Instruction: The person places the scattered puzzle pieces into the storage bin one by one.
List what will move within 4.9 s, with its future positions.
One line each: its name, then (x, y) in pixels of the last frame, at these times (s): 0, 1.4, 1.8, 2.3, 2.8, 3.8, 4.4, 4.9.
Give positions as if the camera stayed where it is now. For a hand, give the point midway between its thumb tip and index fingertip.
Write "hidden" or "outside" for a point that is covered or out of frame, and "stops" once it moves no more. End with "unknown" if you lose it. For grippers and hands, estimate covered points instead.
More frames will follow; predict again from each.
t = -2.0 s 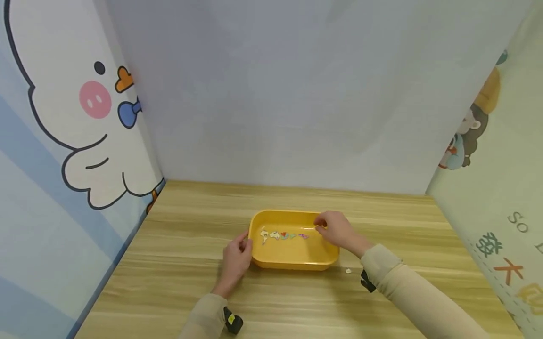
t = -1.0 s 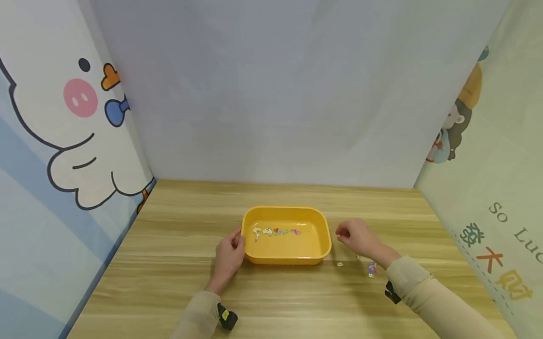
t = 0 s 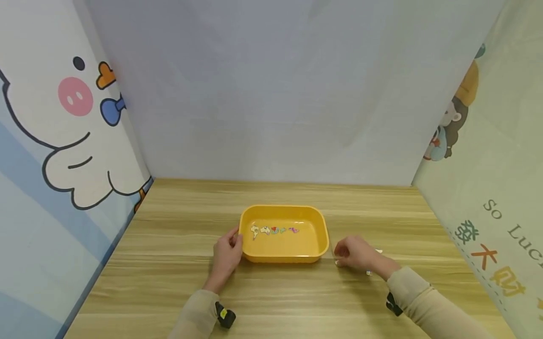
tiny round cream puzzle piece: (337, 262) (338, 261) (339, 255) (346, 246) (342, 233) (334, 227) (320, 221) (315, 220)
right hand: (329, 254) (330, 255) (331, 248) (338, 241) (334, 228) (326, 224) (312, 217) (307, 216)

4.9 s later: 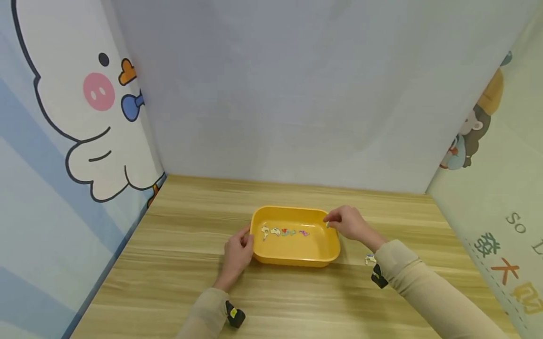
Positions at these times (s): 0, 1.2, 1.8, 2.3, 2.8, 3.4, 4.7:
tiny round cream puzzle piece: (327, 224) (314, 226) (313, 232) stops
right hand: (320, 219) (308, 222) (307, 227) (307, 225) (307, 225) (310, 225) (357, 240)

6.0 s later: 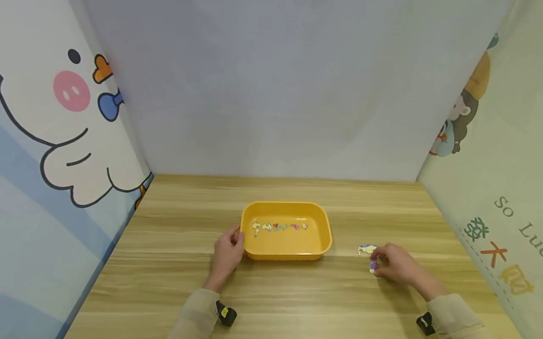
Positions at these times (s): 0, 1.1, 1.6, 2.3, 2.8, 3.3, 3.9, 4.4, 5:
purple figure puzzle piece: (373, 266) (361, 261) (354, 250) (340, 237) (323, 231) (313, 225) (301, 227) (285, 232) (272, 240)
right hand: (363, 262) (356, 256) (348, 245) (334, 234) (320, 229) (310, 224) (298, 224) (283, 228) (272, 235)

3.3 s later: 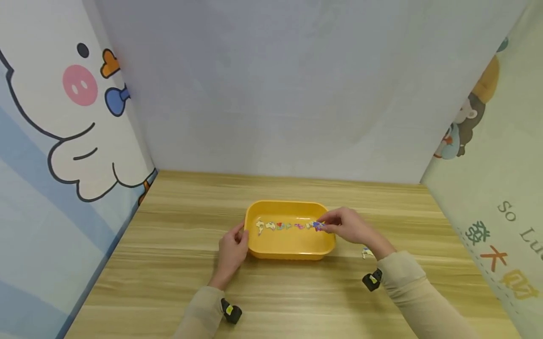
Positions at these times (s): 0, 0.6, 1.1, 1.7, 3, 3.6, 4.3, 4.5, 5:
purple figure puzzle piece: (316, 225) (305, 227) (289, 231) (275, 239) (267, 242) stops
right hand: (314, 224) (302, 223) (287, 227) (276, 233) (268, 240) (266, 242) (270, 234) (273, 234) (287, 238)

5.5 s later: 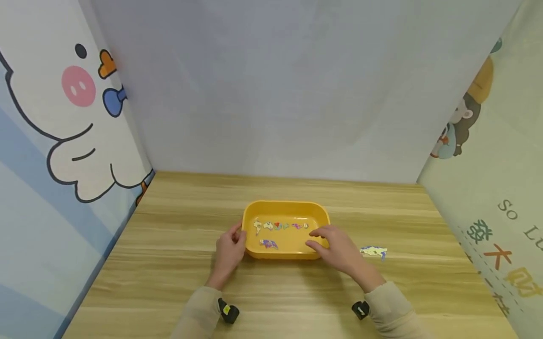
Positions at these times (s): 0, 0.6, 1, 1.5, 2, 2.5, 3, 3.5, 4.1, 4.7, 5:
long cream and blue puzzle piece: (373, 251) (373, 251) (373, 251) (373, 251) (373, 249) (371, 250) (372, 249) (371, 249) (371, 250) (370, 251) (365, 242)
right hand: (302, 236) (327, 232) (347, 231) (359, 236) (365, 245) (364, 247) (364, 247) (363, 246) (364, 246) (363, 243) (360, 235)

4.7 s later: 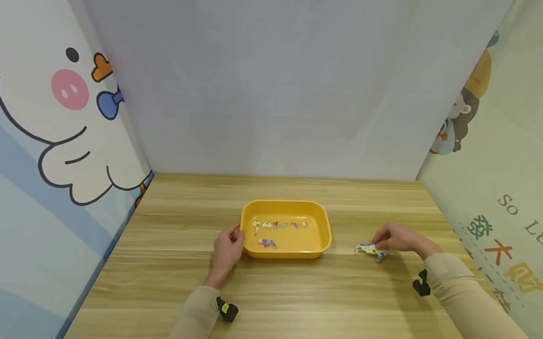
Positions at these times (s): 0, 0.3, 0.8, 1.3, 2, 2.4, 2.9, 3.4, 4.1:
long cream and blue puzzle piece: (370, 250) (365, 241) (353, 232) (336, 224) (316, 223) (306, 222) (296, 227) (296, 230) (296, 238)
right hand: (364, 242) (361, 234) (348, 225) (333, 218) (315, 216) (306, 216) (295, 221) (293, 223) (295, 230)

